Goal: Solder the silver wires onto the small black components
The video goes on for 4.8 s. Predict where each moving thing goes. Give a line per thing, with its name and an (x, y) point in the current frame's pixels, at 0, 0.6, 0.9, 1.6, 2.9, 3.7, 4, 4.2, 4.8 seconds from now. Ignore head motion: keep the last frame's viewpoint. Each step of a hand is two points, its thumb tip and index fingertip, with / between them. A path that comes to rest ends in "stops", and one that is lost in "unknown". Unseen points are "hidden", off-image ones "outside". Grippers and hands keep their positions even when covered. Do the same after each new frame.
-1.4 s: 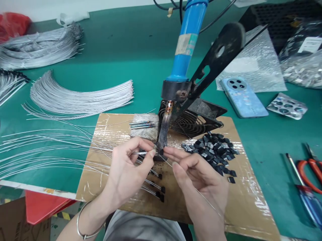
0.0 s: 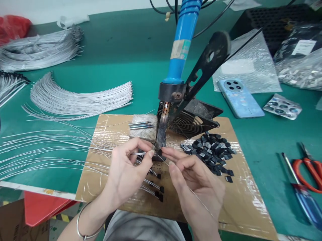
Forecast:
right hand: (169, 164)/(175, 177) (165, 165)/(173, 176) (168, 163)/(174, 177) (166, 164)/(172, 176) (164, 164)/(169, 174) (164, 164)/(169, 173) stops

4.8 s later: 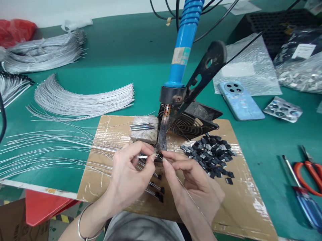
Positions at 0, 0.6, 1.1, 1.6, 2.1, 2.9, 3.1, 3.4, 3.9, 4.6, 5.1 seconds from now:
thin solder wire: (184, 188) (183, 190) (260, 190) (243, 183) (237, 181) (236, 182) (225, 188) (213, 195) (180, 215) (188, 210) (191, 213)
silver wires with black component: (88, 145) (88, 145) (82, 141) hidden hidden hidden hidden hidden hidden hidden hidden
small bunch of silver wires: hidden hidden hidden (97, 116) (95, 116) (91, 113) (66, 127) (84, 169) (107, 197) (96, 180) (91, 161)
left hand: (151, 155)/(155, 162) (152, 157)/(153, 163) (125, 143)/(128, 141) (105, 114)/(110, 117) (104, 111)/(107, 112) (94, 110)/(95, 112) (67, 128)/(64, 129) (74, 170)/(72, 176) (106, 194)/(113, 200) (122, 197)/(127, 203) (127, 193)/(117, 200)
right hand: (164, 164)/(168, 172) (165, 165)/(169, 175) (295, 188)/(239, 171) (257, 173)/(229, 173) (242, 169)/(225, 173) (242, 170)/(224, 175) unknown

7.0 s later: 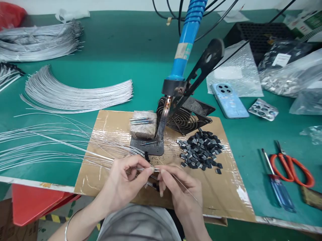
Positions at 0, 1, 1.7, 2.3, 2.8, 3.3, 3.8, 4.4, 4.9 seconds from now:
thin solder wire: (182, 185) (184, 181) (180, 183) (181, 183) (182, 183) (182, 183) (185, 181) (180, 184) (205, 175)
small bunch of silver wires: (96, 155) (92, 154) (85, 159) stops
left hand: (152, 168)/(151, 176) (152, 170)/(151, 181) (150, 168)/(151, 176) (149, 166)/(150, 175) (148, 167)/(149, 178) (148, 168)/(150, 177) (149, 170)/(151, 180) (148, 168)/(151, 176) (148, 166)/(150, 167)
right hand: (161, 173)/(156, 170) (159, 172)/(158, 177) (160, 171)/(157, 171) (159, 172)/(156, 168) (160, 172)/(157, 173) (162, 172)/(157, 171) (162, 171)/(159, 178) (162, 170)/(157, 174) (184, 158)/(184, 154)

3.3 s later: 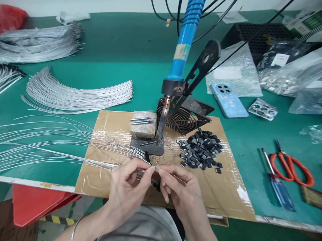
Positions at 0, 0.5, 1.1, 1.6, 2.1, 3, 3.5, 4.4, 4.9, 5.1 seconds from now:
thin solder wire: (182, 182) (185, 180) (180, 183) (205, 175) (205, 179) (202, 180) (190, 181) (189, 177) (189, 183) (187, 184)
small bunch of silver wires: (85, 159) (84, 159) (85, 159) (84, 161) (85, 161) (85, 158) (89, 153) (91, 151) (89, 147) (89, 144)
small black component: hidden hidden hidden (182, 156) (181, 155) (176, 165) (161, 164) (163, 163) (161, 157) (160, 153)
left hand: (148, 167)/(150, 176) (149, 170)/(151, 180) (149, 167)/(151, 175) (148, 165)/(150, 167) (149, 167)/(152, 170) (151, 163)/(151, 166) (157, 166)/(156, 172) (155, 162)/(154, 168) (153, 157)/(153, 161) (153, 153)/(154, 158)
right hand: (162, 171)/(157, 170) (162, 171)/(159, 177) (162, 169)/(157, 174) (183, 157)/(184, 153) (184, 157)/(184, 157) (176, 160)/(175, 164) (164, 161)/(161, 164) (181, 161)/(165, 156) (178, 165)/(180, 178) (171, 162)/(174, 175)

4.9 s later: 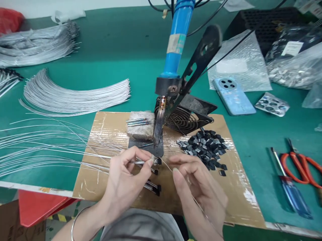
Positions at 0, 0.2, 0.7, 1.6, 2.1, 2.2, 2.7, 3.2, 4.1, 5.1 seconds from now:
thin solder wire: (189, 191) (187, 191) (185, 181) (185, 177) (185, 178) (185, 178) (184, 179) stops
small bunch of silver wires: (82, 153) (81, 150) (81, 145) (82, 143) (81, 143) stops
small black component: (159, 161) (158, 157) (156, 149) stops
left hand: (151, 161)/(150, 165) (151, 157)/(151, 162) (150, 148)/(149, 152) (150, 147)/(150, 152) (149, 148)/(149, 152) (149, 148)/(149, 152) (149, 148)/(149, 152) stops
right hand: (177, 170)/(179, 184) (170, 168)/(173, 181) (166, 159)/(172, 171) (167, 155)/(172, 168) (167, 157)/(171, 168) (168, 157)/(171, 168) (165, 158)/(170, 169) (164, 158)/(169, 169) stops

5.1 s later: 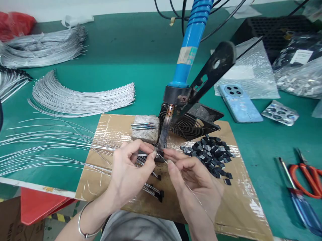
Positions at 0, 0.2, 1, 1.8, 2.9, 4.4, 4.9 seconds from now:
thin solder wire: (188, 187) (188, 188) (187, 189) (185, 190) (185, 189) (184, 190) (199, 189)
small black component: (161, 153) (161, 153) (160, 153) (160, 154) (160, 154) (160, 155) (154, 158)
right hand: (167, 165)/(172, 174) (168, 164)/(173, 174) (167, 165)/(172, 176) (165, 165)/(171, 174) (165, 164)/(169, 173) (164, 165)/(168, 172) (181, 163)/(184, 168)

